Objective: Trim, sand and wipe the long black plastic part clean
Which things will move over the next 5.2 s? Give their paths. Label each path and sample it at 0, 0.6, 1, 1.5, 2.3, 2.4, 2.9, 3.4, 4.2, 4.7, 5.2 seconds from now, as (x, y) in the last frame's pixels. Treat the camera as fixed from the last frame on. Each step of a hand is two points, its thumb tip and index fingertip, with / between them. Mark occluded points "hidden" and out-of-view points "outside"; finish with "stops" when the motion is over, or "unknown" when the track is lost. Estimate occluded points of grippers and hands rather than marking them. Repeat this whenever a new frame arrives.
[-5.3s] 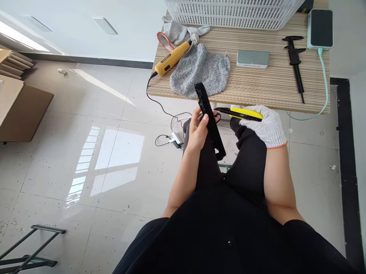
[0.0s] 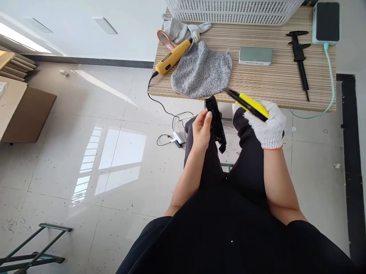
long black plastic part: (217, 123) (217, 124) (216, 124) (208, 122) (205, 113) (203, 113) (203, 116) (202, 117) (195, 115) stops
yellow and black utility knife: hidden (243, 106) (240, 112) (231, 121) (234, 116) (243, 110) (234, 119) (228, 118) (218, 121) (216, 123) (225, 115)

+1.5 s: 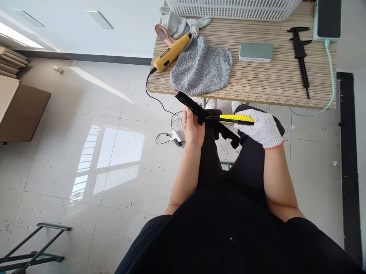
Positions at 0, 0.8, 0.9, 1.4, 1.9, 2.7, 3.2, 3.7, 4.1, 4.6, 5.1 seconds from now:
long black plastic part: (208, 120) (205, 110) (203, 111) (203, 114) (202, 115) (195, 113) (194, 113) (194, 113) (179, 130) (138, 173) (145, 146)
yellow and black utility knife: (232, 119) (234, 114) (243, 108) (235, 117) (228, 116) (218, 119) (215, 121) (225, 113) (225, 112) (213, 128) (235, 111)
left hand: (185, 106)/(193, 103) (212, 112)/(205, 103) (205, 110)/(201, 102) (193, 114)/(199, 100) (187, 113)/(194, 100) (178, 109)/(190, 98) (177, 110)/(191, 98) (176, 109)/(192, 102) (151, 134)/(176, 127) unknown
right hand: (235, 124)/(235, 115) (237, 120)/(240, 109) (242, 117)/(247, 106) (234, 124)/(235, 112) (229, 124)/(232, 113) (220, 128)/(223, 123) (218, 130)/(221, 124) (224, 123)/(228, 119) (224, 122)/(228, 120) (215, 138)/(217, 133) (232, 129)/(230, 121)

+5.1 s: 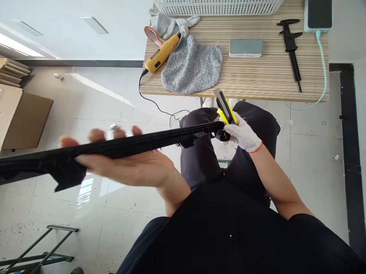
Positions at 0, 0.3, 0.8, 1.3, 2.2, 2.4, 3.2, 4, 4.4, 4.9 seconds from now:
long black plastic part: (132, 145) (140, 108) (150, 83) (188, 84) (190, 95) (191, 94) (190, 95) (188, 96) (189, 96) (190, 99)
yellow and black utility knife: (225, 108) (229, 103) (215, 114) (229, 103) (223, 122) (224, 119) (223, 123) (224, 117) (228, 117) (222, 123)
left hand: (76, 152)/(73, 125) (169, 114)/(166, 100) (204, 118)/(187, 100) (195, 110)/(202, 110) (184, 107)/(199, 107) (184, 108)/(199, 107) (186, 107)/(199, 108) (197, 114)/(195, 105) (184, 109)/(196, 106) (188, 111)/(194, 104)
right hand: (222, 126)/(222, 118) (223, 122)/(224, 114) (214, 131)/(216, 123) (223, 118)/(227, 100) (229, 121)/(225, 119) (228, 123)/(224, 120) (228, 121)/(224, 118) (233, 115)/(227, 114) (237, 114)/(230, 114) (230, 123)/(225, 120)

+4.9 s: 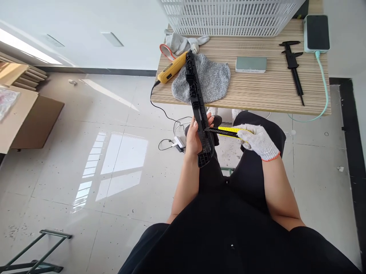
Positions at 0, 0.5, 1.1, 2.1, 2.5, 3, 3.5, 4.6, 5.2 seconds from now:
long black plastic part: (198, 109) (195, 103) (195, 103) (201, 104) (201, 106) (202, 108) (202, 108) (204, 104) (206, 96)
yellow and black utility knife: (228, 132) (228, 129) (228, 129) (252, 102) (243, 110) (245, 112) (244, 114) (245, 113) (248, 112)
left hand: (196, 120)/(202, 113) (199, 120)/(198, 110) (199, 120)/(200, 111) (197, 112)/(213, 120) (211, 121)/(211, 117) (210, 124)/(210, 115) (208, 131)/(210, 119) (211, 128)/(211, 112) (208, 122)/(217, 116)
right hand: (236, 132)/(230, 129) (234, 131)/(229, 128) (234, 131)/(229, 127) (249, 114)/(250, 98) (242, 117)/(245, 108) (244, 118)/(247, 109) (243, 119)/(246, 110) (244, 119)/(247, 109) (247, 118)/(250, 108)

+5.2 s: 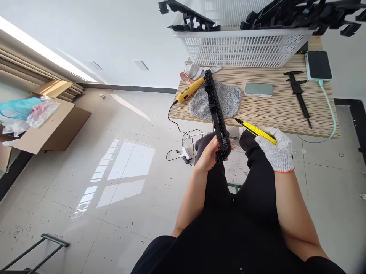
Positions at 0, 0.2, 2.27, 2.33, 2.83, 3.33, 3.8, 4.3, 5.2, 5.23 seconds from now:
long black plastic part: (217, 116) (215, 111) (216, 109) (216, 108) stops
yellow and black utility knife: (256, 131) (256, 130) hidden hidden (252, 138) (244, 146) (245, 142) (247, 138) (250, 136) (250, 136)
left hand: (219, 139)/(226, 133) (223, 146)/(226, 135) (218, 141)/(223, 133) (216, 140)/(222, 132) (219, 143)/(220, 130) (211, 134)/(223, 132) (210, 133)/(224, 132) (214, 139)/(220, 130) (220, 136)/(224, 137) (220, 135)/(225, 137)

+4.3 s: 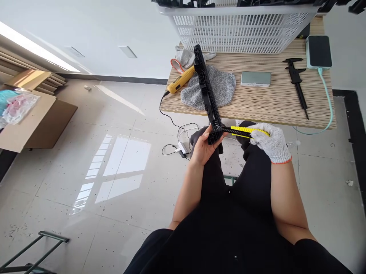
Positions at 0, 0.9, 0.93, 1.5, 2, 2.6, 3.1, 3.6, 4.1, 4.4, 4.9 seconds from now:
long black plastic part: (208, 96) (209, 97) (209, 97) (210, 96) (215, 101) (216, 103) (213, 113) (209, 111) (220, 121) (224, 120) (222, 126)
yellow and black utility knife: (244, 132) (246, 130) (246, 129) (252, 123) (240, 129) (253, 116) (266, 115) (241, 119) (264, 125) (267, 132) (272, 137)
left hand: (209, 132)/(216, 123) (216, 130)/(220, 130) (216, 129)/(220, 130) (225, 118)/(222, 124) (215, 114)/(223, 120) (211, 117)/(228, 117) (200, 135)/(218, 132) (200, 136)/(216, 133) (219, 151)/(230, 139) (228, 141)/(237, 140) (224, 141)/(229, 142)
right hand: (249, 133)/(247, 131) (254, 129)/(252, 127) (254, 129)/(253, 127) (262, 122)/(262, 126) (250, 128)/(248, 129) (272, 113)/(262, 127) (290, 113)/(271, 126) (256, 115)/(247, 129) (278, 123)/(274, 133) (288, 134)/(278, 137) (291, 142)/(282, 140)

